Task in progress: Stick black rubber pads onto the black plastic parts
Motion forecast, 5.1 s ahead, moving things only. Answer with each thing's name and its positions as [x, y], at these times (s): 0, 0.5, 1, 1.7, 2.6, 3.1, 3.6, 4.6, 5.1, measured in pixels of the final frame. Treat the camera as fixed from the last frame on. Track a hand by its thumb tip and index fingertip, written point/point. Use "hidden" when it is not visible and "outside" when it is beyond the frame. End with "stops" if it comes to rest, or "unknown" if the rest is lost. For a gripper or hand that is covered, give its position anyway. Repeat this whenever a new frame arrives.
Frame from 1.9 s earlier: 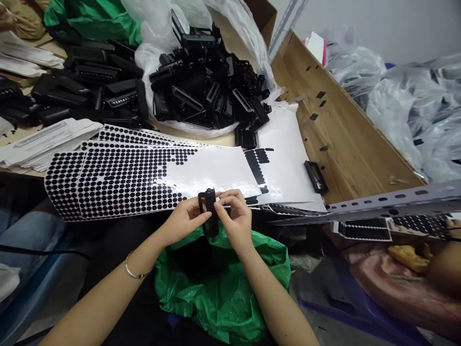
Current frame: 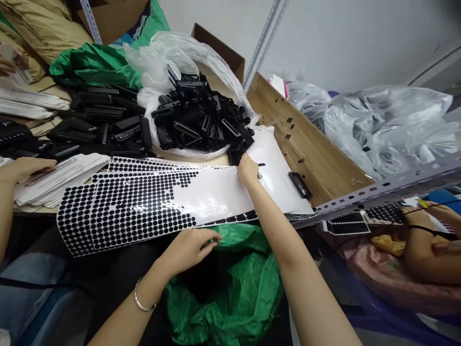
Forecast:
black plastic part: [237, 155] [214, 226] [199, 207] [233, 245] [200, 207] stops
small black rubber pad: hidden hidden hidden hidden [215, 193] [207, 202] stops
left hand: [215, 243]/[224, 241] [219, 232]/[217, 212] [207, 212]/[197, 206] [239, 258]/[232, 259] [204, 206]/[201, 199] stops
right hand: [240, 164]/[239, 156] [225, 220]/[217, 209] [229, 206]/[224, 202] [205, 219]/[194, 201] [218, 193]/[217, 195] [207, 203]/[207, 207] stops

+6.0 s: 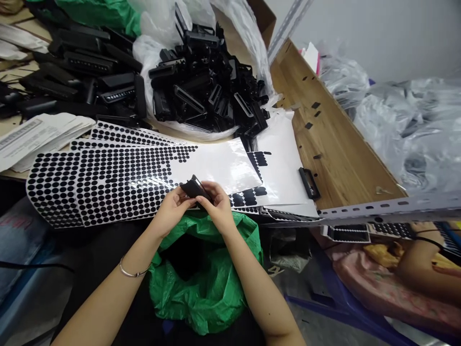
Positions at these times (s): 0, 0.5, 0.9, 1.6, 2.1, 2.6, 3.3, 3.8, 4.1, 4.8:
black plastic part: [196, 190] [196, 194] [197, 192] [209, 216] [213, 222] [196, 192] [195, 193] [194, 193] [195, 193] [199, 212]
black rubber pad: hidden hidden [266, 155] [216, 189] [222, 194] [209, 204] [208, 202] [206, 203] hidden hidden
left hand: [201, 197]/[198, 188] [197, 197]/[195, 188] [197, 194]/[194, 184] [205, 212]/[209, 189] [212, 218]/[216, 196] [198, 190]/[199, 178] [199, 191]/[200, 177] [197, 192]/[198, 178] [198, 194]/[198, 180] [200, 209]/[211, 194]
right hand: [194, 196]/[203, 182] [271, 162]/[268, 160] [264, 155]/[267, 153] [220, 190]/[216, 194] [226, 194]/[227, 197] [213, 207]/[211, 211] [210, 203]/[207, 208] [209, 204]/[206, 208] [207, 205]/[210, 212] [211, 249]/[201, 217]

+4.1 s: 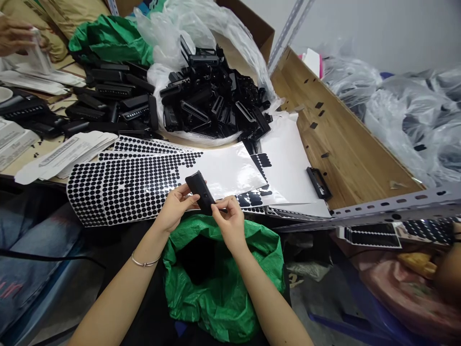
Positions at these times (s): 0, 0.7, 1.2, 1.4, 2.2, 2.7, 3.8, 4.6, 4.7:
black plastic part: [201, 193] [203, 208] hidden hidden hidden hidden hidden hidden hidden
black plastic part: hidden hidden [262, 122] [261, 120] [184, 185] [197, 191] [208, 192] [218, 195] [225, 210]
black rubber pad: hidden hidden hidden hidden hidden hidden hidden [249, 197] [239, 197]
left hand: [203, 193]/[204, 181] [204, 205]/[214, 192] [216, 244]/[226, 241] [206, 209]/[214, 200] [187, 182]/[185, 179] [199, 192]/[195, 190] [208, 194]/[201, 191] [214, 199]/[216, 187] [220, 208]/[226, 193]
right hand: [212, 204]/[215, 211] [215, 242]/[205, 214] [255, 144]/[247, 148] [249, 141]/[246, 143] [203, 195]/[204, 198] [206, 192]/[206, 195] [245, 187]/[242, 178] [249, 198]/[248, 203] [242, 197]/[241, 201]

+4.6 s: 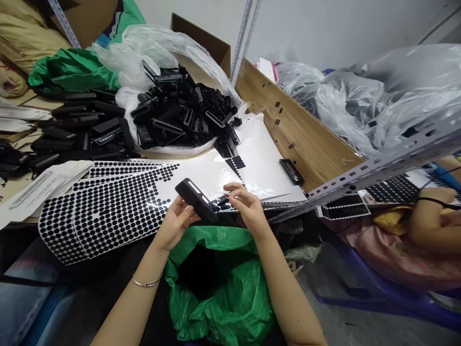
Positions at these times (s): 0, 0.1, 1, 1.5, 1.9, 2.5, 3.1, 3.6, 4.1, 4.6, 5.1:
black plastic part: [197, 201] [205, 214] [193, 204] [188, 205] [189, 206] [189, 206] [191, 208] [187, 206] [186, 204] hidden hidden
black plastic part: hidden hidden hidden hidden hidden hidden hidden hidden hidden [232, 147] [194, 179]
black rubber pad: [227, 196] [218, 198] [216, 197] [199, 212] [199, 213] [198, 214] hidden hidden hidden hidden hidden
left hand: [194, 205]/[196, 193] [201, 212]/[206, 197] [193, 203]/[192, 197] [189, 204]/[185, 201] [192, 206]/[187, 203] [191, 206]/[187, 203] [192, 207]/[189, 205] [188, 207]/[185, 204] [182, 203]/[181, 196] [197, 285]/[212, 241] [186, 214]/[178, 187]
right hand: [226, 197]/[227, 202] [220, 198]/[221, 202] [217, 200]/[218, 205] [200, 217]/[204, 221] [199, 218]/[202, 221] [199, 219]/[201, 222] [198, 220]/[202, 224] [196, 220]/[213, 222] [193, 241]/[188, 225] [233, 156]/[230, 155] [196, 176]/[197, 180]

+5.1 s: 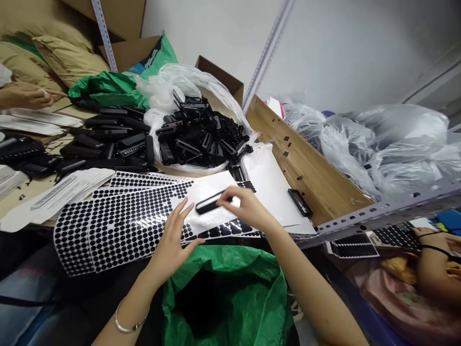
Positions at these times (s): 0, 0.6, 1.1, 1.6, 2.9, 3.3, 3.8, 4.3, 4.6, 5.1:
black plastic part: [213, 202] [173, 209] [191, 216] [207, 227] [202, 226] [204, 227] [206, 230] [208, 229] [221, 250] [223, 251]
black rubber pad: hidden hidden hidden hidden hidden hidden hidden hidden [235, 226] [229, 217]
left hand: [202, 236]/[197, 207] [179, 212]/[175, 207] [201, 220]/[195, 215] [213, 234]/[209, 232] [210, 234]/[207, 232] [211, 236]/[208, 235] [215, 237]/[210, 238] [215, 237]/[211, 240] [223, 259]/[224, 224] [226, 261]/[226, 225]
right hand: [216, 199]/[216, 203] [189, 236]/[190, 239] [216, 219]/[216, 221] [220, 220]/[219, 226] [210, 225]/[208, 230] [209, 226]/[216, 217] [241, 214]/[244, 208] [247, 221]/[248, 225] [238, 227]/[239, 231] [226, 221]/[229, 221]

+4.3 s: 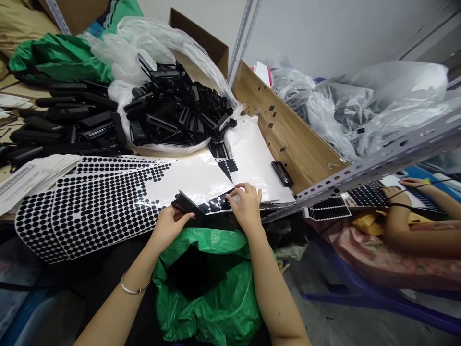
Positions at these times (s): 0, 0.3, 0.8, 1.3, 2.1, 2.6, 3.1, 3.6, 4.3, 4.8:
black plastic part: [189, 206] [198, 223] [200, 223] [188, 205] [193, 211] [192, 211] [191, 210] [192, 210] [205, 230] [200, 229]
black rubber pad: hidden [212, 199] [207, 191] [206, 198] [197, 200] [197, 200] [196, 200] hidden hidden hidden
left hand: [196, 212]/[193, 215] [199, 231]/[202, 199] [203, 232]/[204, 199] [191, 205]/[193, 195] [197, 215]/[197, 209] [196, 216]/[197, 207] [196, 216]/[197, 209] [191, 219]/[194, 217] [207, 231]/[213, 220] [202, 232]/[209, 216]
right hand: [229, 194]/[229, 199] [214, 200]/[216, 203] [203, 195]/[208, 196] [210, 198]/[209, 204] [199, 200]/[197, 205] [199, 200]/[197, 205] [199, 201]/[196, 205] [197, 205]/[201, 214] [206, 200]/[197, 203] [195, 215]/[197, 209]

